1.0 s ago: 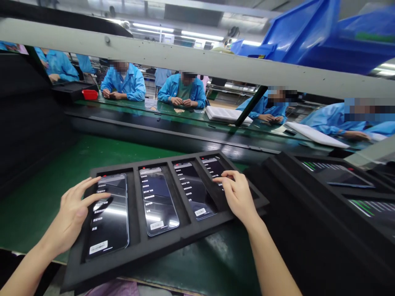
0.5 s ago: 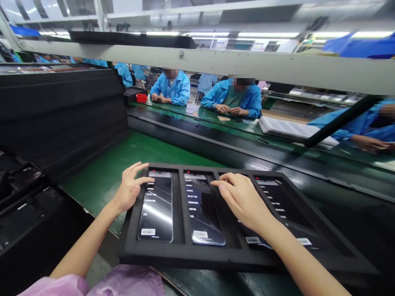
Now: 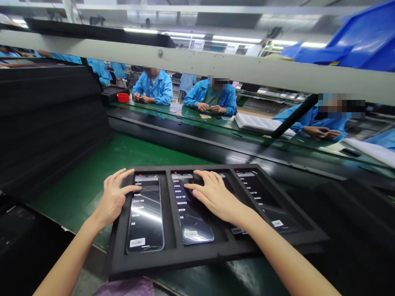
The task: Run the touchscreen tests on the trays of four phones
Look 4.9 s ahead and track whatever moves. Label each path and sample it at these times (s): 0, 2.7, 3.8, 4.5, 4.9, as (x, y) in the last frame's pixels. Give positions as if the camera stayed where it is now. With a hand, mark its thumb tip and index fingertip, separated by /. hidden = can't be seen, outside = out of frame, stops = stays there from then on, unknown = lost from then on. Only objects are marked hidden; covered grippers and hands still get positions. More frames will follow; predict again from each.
right hand: (195, 189)/(186, 186) (248, 186)/(234, 180) (197, 192)/(189, 183) (199, 243)/(185, 227) (243, 234)/(221, 226)

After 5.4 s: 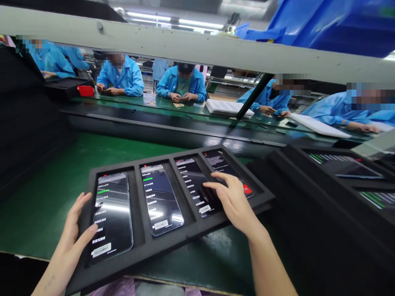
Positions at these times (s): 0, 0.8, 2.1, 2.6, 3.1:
right hand: (217, 188)/(202, 186) (192, 173)/(186, 170) (212, 203)/(197, 208) (250, 187)/(234, 191) (202, 174)/(192, 176)

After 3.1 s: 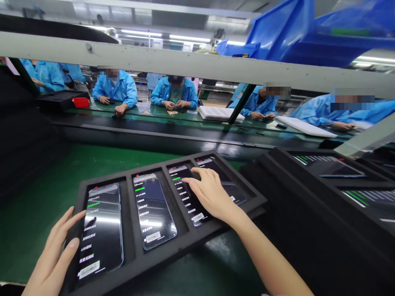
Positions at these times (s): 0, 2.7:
right hand: (193, 181)/(184, 183) (202, 221)/(188, 214)

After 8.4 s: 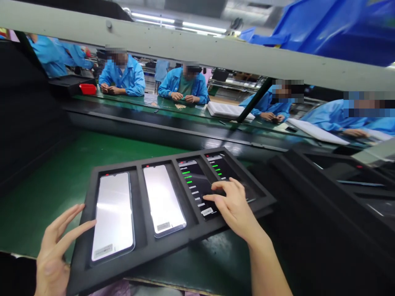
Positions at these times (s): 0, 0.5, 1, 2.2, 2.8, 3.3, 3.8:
right hand: (219, 196)/(204, 197) (250, 187)/(234, 186) (225, 189)/(231, 174) (209, 184)/(221, 167) (210, 184)/(222, 165) (263, 210)/(245, 196) (221, 222)/(207, 207)

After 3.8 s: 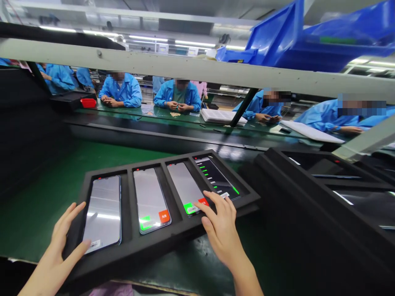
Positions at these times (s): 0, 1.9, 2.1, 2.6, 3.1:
left hand: (87, 228)/(83, 202) (73, 228)/(79, 208) (61, 233)/(81, 220) (53, 260)/(87, 237) (54, 266)/(89, 232)
right hand: (202, 217)/(191, 205) (199, 218)/(191, 207) (196, 217)/(188, 204) (169, 211)/(159, 204) (168, 213)/(158, 211)

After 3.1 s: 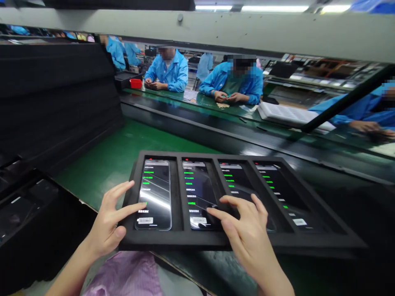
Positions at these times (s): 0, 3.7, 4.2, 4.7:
left hand: (121, 230)/(143, 207) (130, 224)/(130, 195) (115, 243)/(127, 218) outside/(138, 266)

